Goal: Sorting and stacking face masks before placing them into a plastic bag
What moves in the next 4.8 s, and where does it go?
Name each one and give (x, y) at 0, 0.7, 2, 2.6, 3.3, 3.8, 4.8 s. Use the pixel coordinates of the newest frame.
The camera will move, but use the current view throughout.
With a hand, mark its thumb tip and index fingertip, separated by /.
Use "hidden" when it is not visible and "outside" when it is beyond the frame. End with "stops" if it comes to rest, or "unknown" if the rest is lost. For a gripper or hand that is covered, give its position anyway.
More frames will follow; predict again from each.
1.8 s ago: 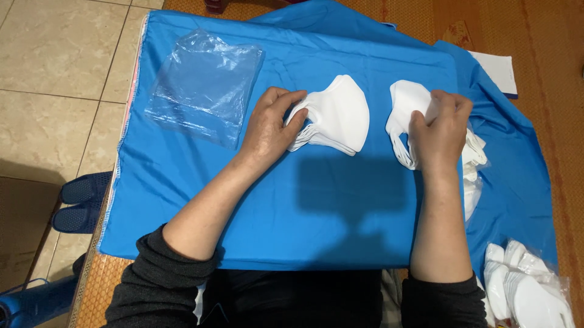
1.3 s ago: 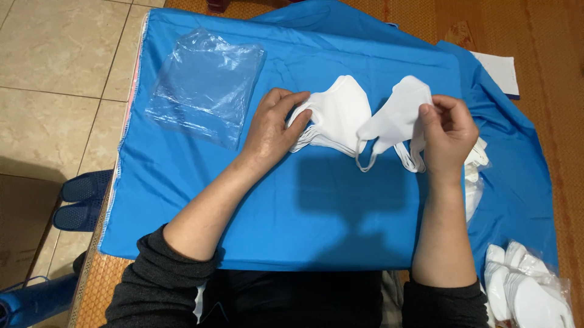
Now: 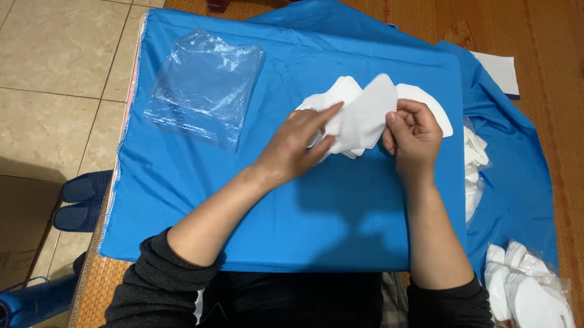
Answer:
white face mask: (365, 115) (348, 114) (345, 112) (345, 112) (345, 112) hidden hidden
white face mask: (425, 106) (425, 106) (425, 106) (413, 107) (386, 120) (350, 115) (345, 115)
left hand: (333, 138)/(341, 103) (304, 113)/(311, 94) (305, 105)/(304, 89) (304, 105)/(305, 88) (344, 154)/(342, 94) (301, 110)/(306, 79) (303, 108)/(299, 84)
right hand: (392, 113)/(394, 104) (373, 112)/(364, 105) (422, 115)/(443, 86) (420, 118)/(436, 92) (416, 114)/(427, 106) (374, 108)/(370, 99) (427, 116)/(445, 89)

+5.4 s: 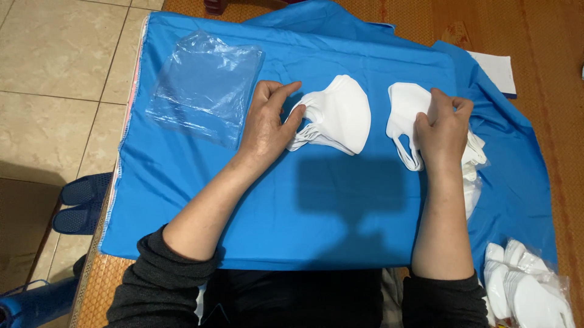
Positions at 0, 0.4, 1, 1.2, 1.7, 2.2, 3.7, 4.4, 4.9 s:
white face mask: (411, 108) (411, 107) (418, 119) (417, 124) (372, 99) (346, 108) stops
white face mask: hidden hidden (412, 98) (412, 98) (412, 98) (412, 98) (412, 98) (406, 107) (398, 129)
left hand: (301, 107)/(298, 84) (301, 107)/(298, 85) (309, 111)/(305, 85) (326, 130)/(321, 88) (324, 123)/(327, 86) (301, 110)/(307, 84) (301, 105)/(298, 83) (300, 105)/(298, 83) (318, 115)/(312, 83)
right hand: (422, 115)/(435, 92) (422, 117)/(436, 94) (446, 107)/(443, 104) (438, 115)/(435, 108) (391, 113)/(393, 100) (371, 116)/(376, 93) (416, 115)/(434, 88) (415, 115)/(427, 92) (432, 113)/(430, 110)

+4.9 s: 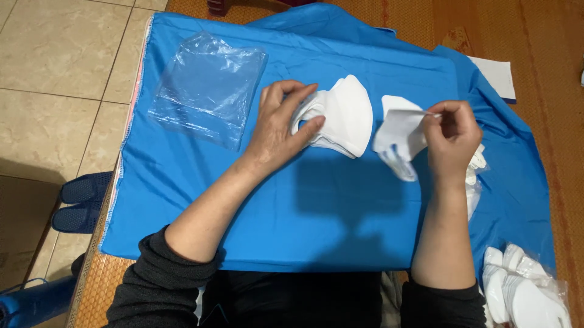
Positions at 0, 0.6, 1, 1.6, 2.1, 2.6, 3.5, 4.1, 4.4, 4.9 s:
white face mask: (401, 133) (365, 118) (356, 119) (349, 118) (347, 111) (347, 111) (347, 111) (347, 111) hidden hidden
white face mask: (398, 104) (398, 104) (398, 104) (398, 104) (398, 104) (398, 118) (400, 146) (363, 124) (362, 114) (349, 118)
left hand: (321, 118)/(316, 86) (324, 124)/(330, 89) (303, 107)/(313, 87) (306, 118)/(307, 97) (306, 110)/(306, 90) (307, 109)/(306, 90) (316, 114)/(313, 93) (352, 174)/(353, 112) (316, 120)/(321, 88) (306, 122)/(311, 95)
right hand: (433, 118)/(432, 114) (390, 116)/(395, 108) (374, 112)/(370, 107) (370, 116)/(369, 109) (410, 121)/(425, 95) (409, 122)/(421, 101) (415, 129)/(405, 122) (386, 124)/(388, 121) (388, 115)/(396, 102) (368, 116)/(364, 111)

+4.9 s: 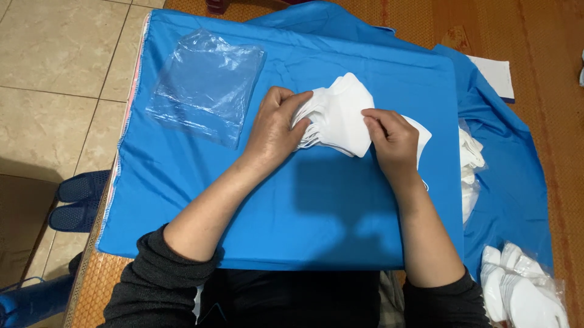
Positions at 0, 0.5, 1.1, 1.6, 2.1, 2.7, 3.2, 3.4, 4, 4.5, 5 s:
white face mask: (419, 137) (419, 137) (395, 144) (369, 141) (351, 109) (351, 114) hidden hidden hidden hidden hidden
stack of white face masks: (340, 123) (340, 123) (340, 123) (340, 123) (340, 123) (345, 118) (348, 123) (350, 122) (358, 127) stops
left hand: (304, 122)/(310, 94) (308, 115)/(305, 87) (310, 113)/(306, 85) (326, 148)/(338, 99) (304, 106)/(309, 79) (330, 119)/(308, 87) (350, 111)/(320, 89) (346, 117)/(329, 99) (333, 140)/(336, 92) (342, 143)/(350, 97) (344, 146)/(341, 109)
right hand: (367, 116)/(362, 111) (418, 127)/(417, 93) (411, 132)/(406, 124) (403, 131)/(409, 123) (379, 117)/(393, 95) (357, 121)/(373, 95) (353, 122)/(368, 92) (352, 126)/(368, 93) (343, 141)/(356, 110) (337, 141)/(356, 104) (338, 146)/(361, 97)

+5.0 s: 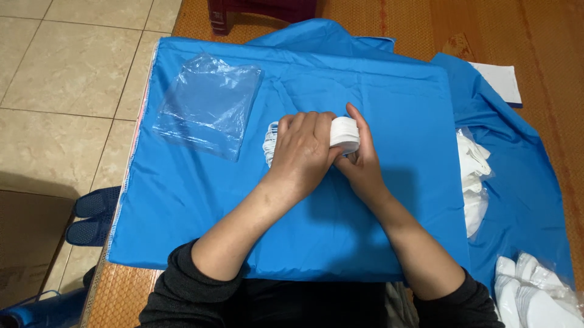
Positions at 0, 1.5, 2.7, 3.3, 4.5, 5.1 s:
stack of white face masks: (339, 134) (339, 133) (343, 135) (324, 151) (315, 160) (316, 155)
clear plastic bag: (209, 106) (209, 106) (209, 106) (209, 106) (312, 93) (317, 95)
left hand: (339, 153)/(333, 118) (343, 149)/(336, 111) (305, 163)/(307, 127) (199, 119)/(213, 101) (299, 113)/(293, 109) (297, 128)/(284, 104)
right hand: (333, 153)/(353, 106) (330, 158)/(364, 109) (360, 136)/(363, 114) (344, 148)/(347, 114) (329, 152)/(320, 137) (331, 147)/(328, 131)

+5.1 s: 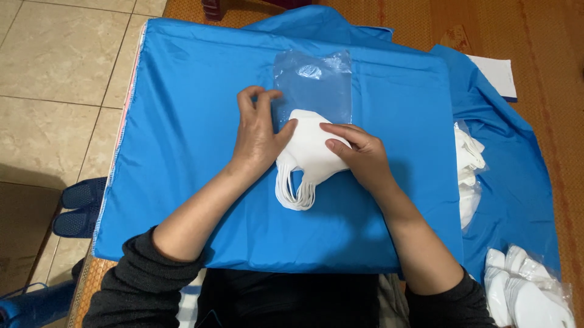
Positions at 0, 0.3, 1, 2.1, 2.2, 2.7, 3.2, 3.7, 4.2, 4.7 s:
stack of white face masks: (312, 151) (312, 149) (305, 148) (314, 118) (313, 110) (310, 98) (305, 85) (311, 88) stops
left hand: (292, 122)/(278, 96) (303, 129)/(269, 99) (298, 131)/(287, 122) (289, 134)/(290, 113) (293, 135)/(284, 108) (284, 134)/(268, 86) (278, 137)/(295, 103) (301, 139)/(304, 133) (304, 144)/(278, 102) (310, 122)/(314, 85)
right hand: (327, 142)/(325, 125) (329, 141)/(328, 124) (324, 158)/(307, 130) (334, 124)/(298, 102) (327, 117)/(296, 97) (319, 124)/(293, 94) (316, 116)/(292, 82) (322, 132)/(312, 101) (324, 135)/(324, 105) (324, 131)/(326, 105)

